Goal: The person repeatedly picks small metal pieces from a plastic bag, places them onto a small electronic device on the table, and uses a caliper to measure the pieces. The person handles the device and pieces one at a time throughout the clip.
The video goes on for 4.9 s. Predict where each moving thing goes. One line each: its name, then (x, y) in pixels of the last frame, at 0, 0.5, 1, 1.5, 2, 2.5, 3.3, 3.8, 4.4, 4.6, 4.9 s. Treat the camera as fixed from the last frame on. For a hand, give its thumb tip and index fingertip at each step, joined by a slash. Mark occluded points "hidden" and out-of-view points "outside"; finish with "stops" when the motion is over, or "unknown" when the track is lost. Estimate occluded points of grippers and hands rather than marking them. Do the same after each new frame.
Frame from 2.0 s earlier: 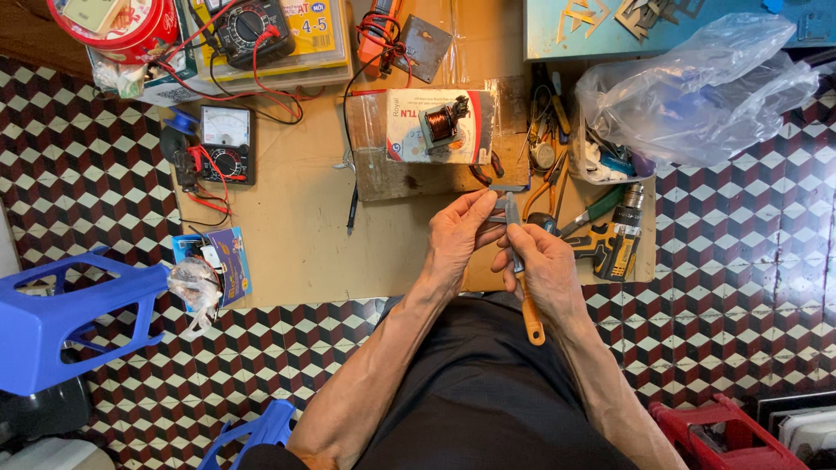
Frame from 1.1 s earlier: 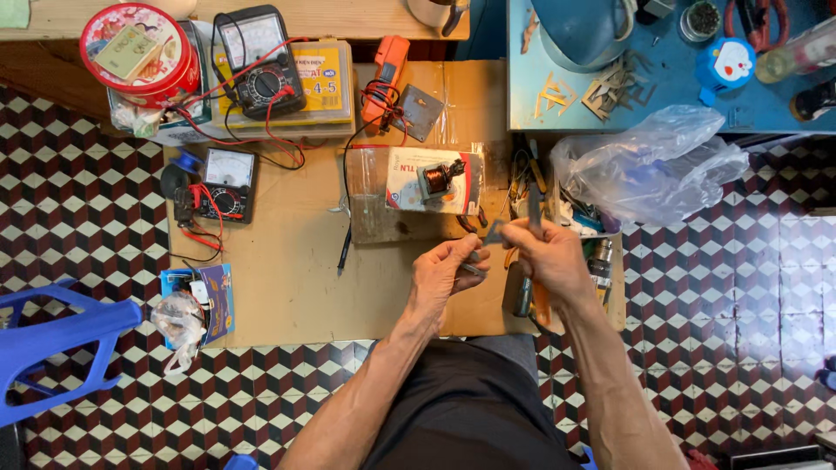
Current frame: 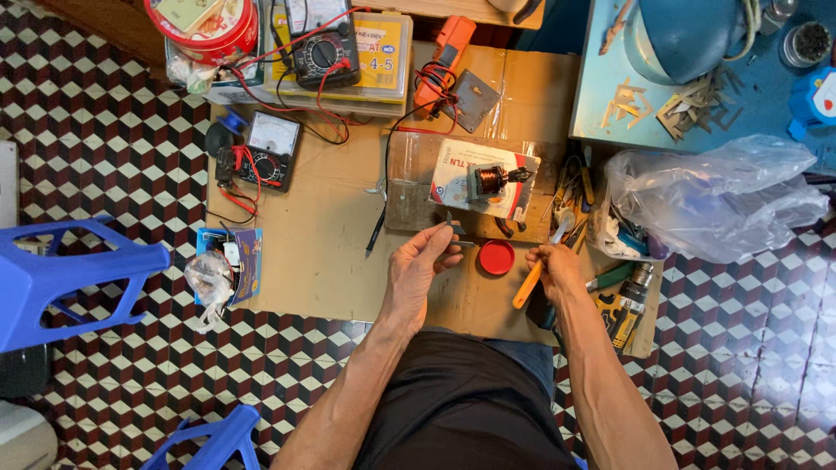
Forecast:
orange-handled knife: (542, 262) (553, 267) (541, 254) (520, 261) stops
thin E-shaped metal lamination: (458, 235) (452, 218) (453, 215) (455, 222) (463, 216) (466, 190) (470, 185) hidden hidden hidden hidden
left hand: (446, 233)/(456, 228) (440, 216)/(449, 209) (441, 214)/(448, 205) (442, 228)/(447, 219) (446, 218)/(449, 211) (452, 192)/(458, 186) (463, 197)/(460, 181) (480, 227)/(464, 183) (476, 212)/(452, 145) (475, 221)/(439, 156) (483, 260)/(460, 214)
right hand: (537, 238)/(537, 235) (540, 251)/(540, 246) (544, 247)/(554, 237) (516, 244)/(507, 237) (509, 229)/(497, 222) (509, 214)/(516, 174) (504, 222)/(510, 178) (499, 224)/(511, 177) (562, 204)/(564, 174) (654, 171)/(655, 157) (655, 140)/(670, 131)

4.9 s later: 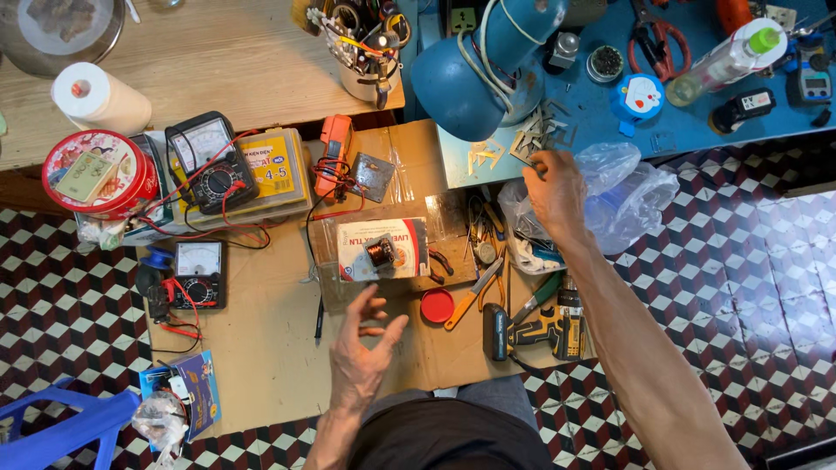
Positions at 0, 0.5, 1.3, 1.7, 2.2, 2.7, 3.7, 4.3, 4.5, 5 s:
thin E-shaped metal lamination: hidden hidden hidden hidden (511, 152) (498, 177) (489, 217) (487, 216) (489, 218) (444, 232)
left hand: (405, 322)/(374, 285) (491, 316)/(470, 278) (501, 303)/(483, 272) (498, 296)/(483, 268) (500, 285)/(487, 260) (500, 297)/(488, 271) (469, 209)/(491, 199) (461, 213)/(487, 204) (452, 219)/(480, 207) (401, 302)/(383, 281)
right hand: (526, 169)/(535, 158) (521, 165)/(531, 168) (509, 162)/(518, 145) (522, 161)/(523, 158) (525, 170)/(523, 155) (512, 192)/(508, 179) (499, 229)/(493, 214) (499, 227)/(496, 216) (500, 229)/(496, 220) (456, 239)/(451, 232)

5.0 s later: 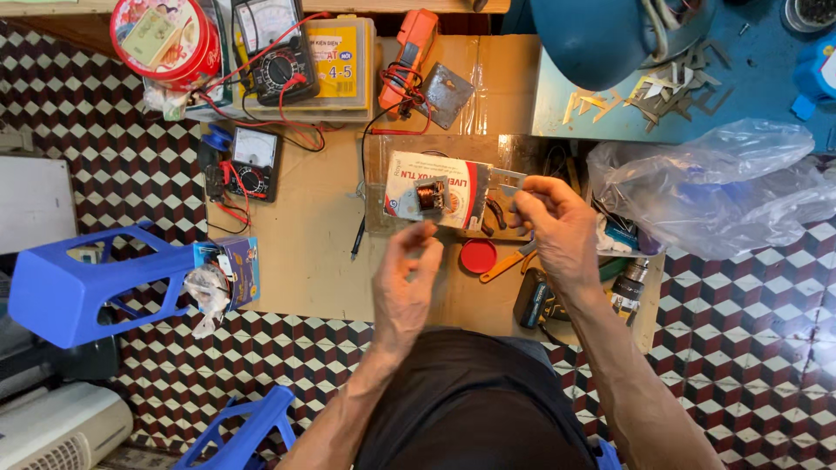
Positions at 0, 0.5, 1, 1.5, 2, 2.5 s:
thin E-shaped metal lamination: (511, 184) (450, 193) stops
left hand: (442, 251)/(429, 222) (426, 224)/(405, 175) stops
right hand: (522, 196)/(518, 186) (464, 197)/(458, 188) stops

